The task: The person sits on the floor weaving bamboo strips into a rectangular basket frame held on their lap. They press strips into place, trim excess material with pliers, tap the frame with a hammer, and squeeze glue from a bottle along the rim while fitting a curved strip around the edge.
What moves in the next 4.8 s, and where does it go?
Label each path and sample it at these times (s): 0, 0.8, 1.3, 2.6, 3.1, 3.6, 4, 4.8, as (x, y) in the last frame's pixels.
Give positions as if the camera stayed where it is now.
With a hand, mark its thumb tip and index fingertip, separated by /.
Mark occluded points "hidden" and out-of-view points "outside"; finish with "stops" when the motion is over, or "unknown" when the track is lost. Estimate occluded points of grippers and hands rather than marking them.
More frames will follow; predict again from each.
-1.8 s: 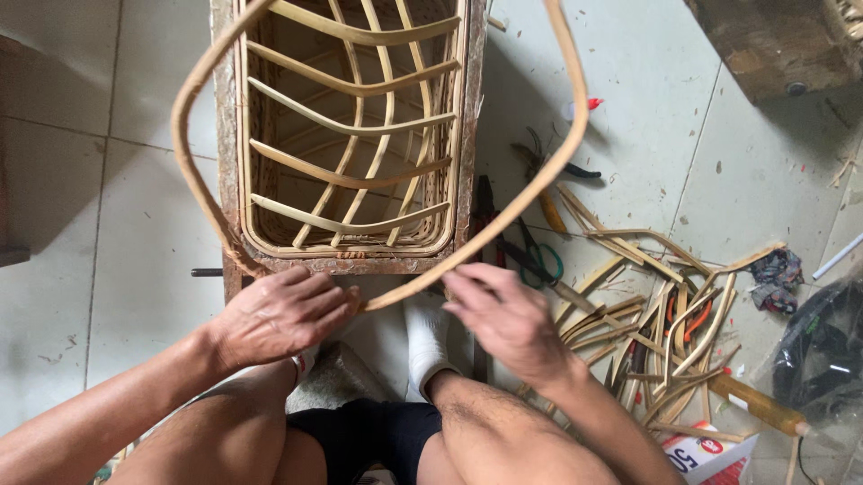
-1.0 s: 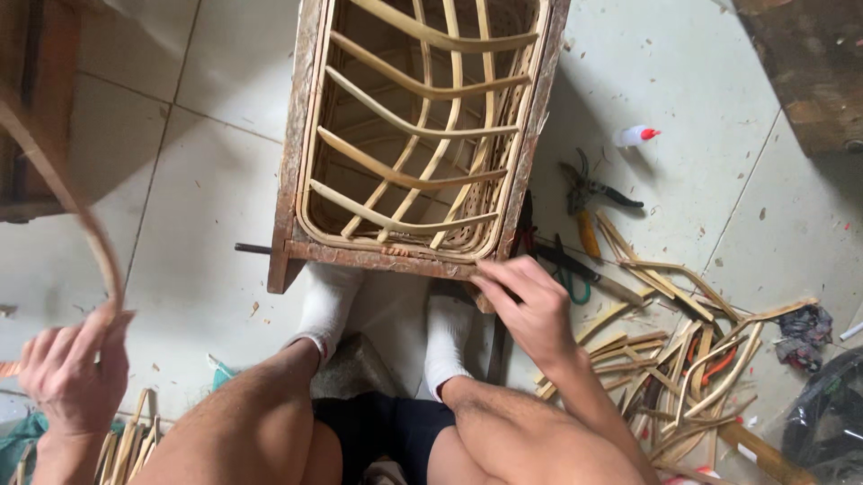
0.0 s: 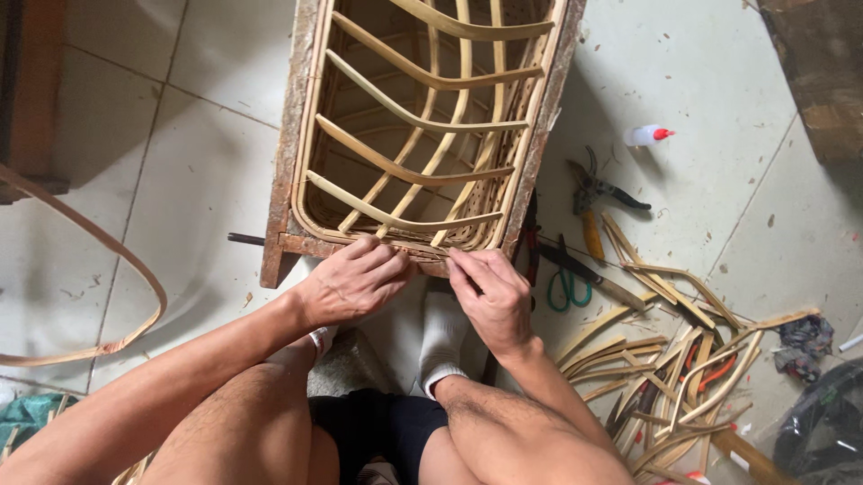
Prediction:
left hand: (390, 288)/(406, 268) (397, 307)/(419, 281) (399, 291)/(424, 267) (388, 301)/(420, 272) (400, 297)/(432, 268) (409, 301)/(453, 271) (405, 298)/(448, 268) (394, 300)/(441, 269)
right hand: (451, 263)/(453, 248) (446, 262)/(444, 252) (478, 250)/(480, 242) (446, 266)/(442, 250) (479, 273)/(469, 257) (482, 276)/(475, 262) (484, 277)/(475, 260) (516, 268)/(517, 258)

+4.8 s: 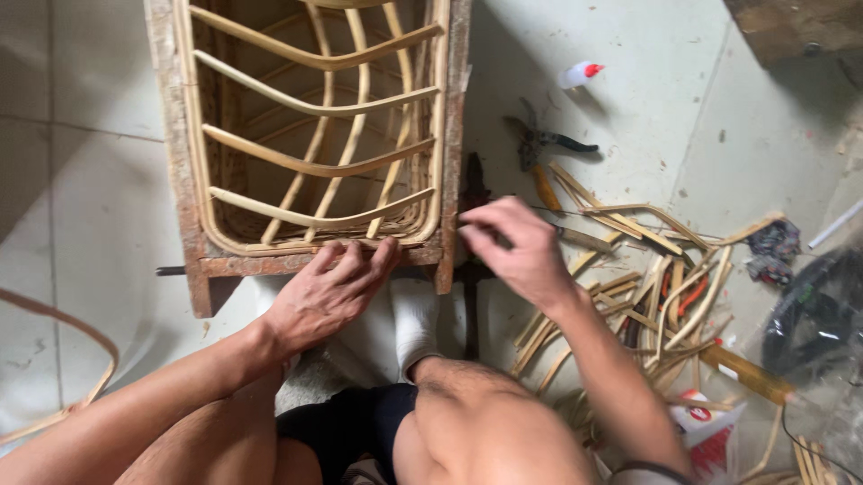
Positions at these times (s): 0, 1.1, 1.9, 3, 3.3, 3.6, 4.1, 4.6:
green-handled scissors: hidden (475, 298) (453, 287) (506, 252) stops
left hand: (353, 289)/(392, 248) (359, 281)/(396, 244) (364, 281)/(401, 245) (364, 288)/(391, 245) (363, 290)/(389, 244) (356, 307)/(390, 240) (384, 283)/(386, 236) (386, 278)/(394, 227)
right hand: (464, 231)/(462, 220) (459, 310)/(481, 294) (434, 294)/(467, 277) (412, 240)/(407, 234) (409, 236)/(403, 238) (394, 232)/(391, 236) (401, 229)/(396, 236) (404, 225)/(399, 225)

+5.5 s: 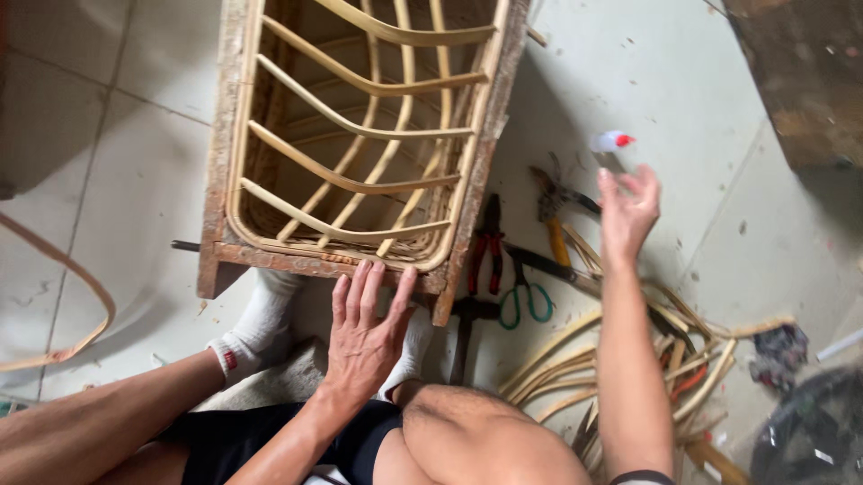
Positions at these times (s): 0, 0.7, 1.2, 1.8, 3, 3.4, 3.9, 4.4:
small glue bottle with red nozzle: (610, 141) (543, 219) (463, 268) (451, 262) (451, 281) (483, 284) (480, 275) (456, 277)
left hand: (402, 309)/(411, 272) (407, 308)/(418, 271) (423, 301)/(427, 265) (423, 301)/(428, 264) (430, 302)/(432, 263) (429, 305)/(430, 266) (424, 309)/(423, 268) (421, 303)/(425, 266)
right hand: (600, 150)/(649, 138) (526, 233)/(543, 201) (477, 289)/(477, 247) (472, 281)/(463, 244) (468, 295)/(468, 263) (495, 302)/(497, 265) (497, 291)/(494, 255) (468, 294)/(471, 258)

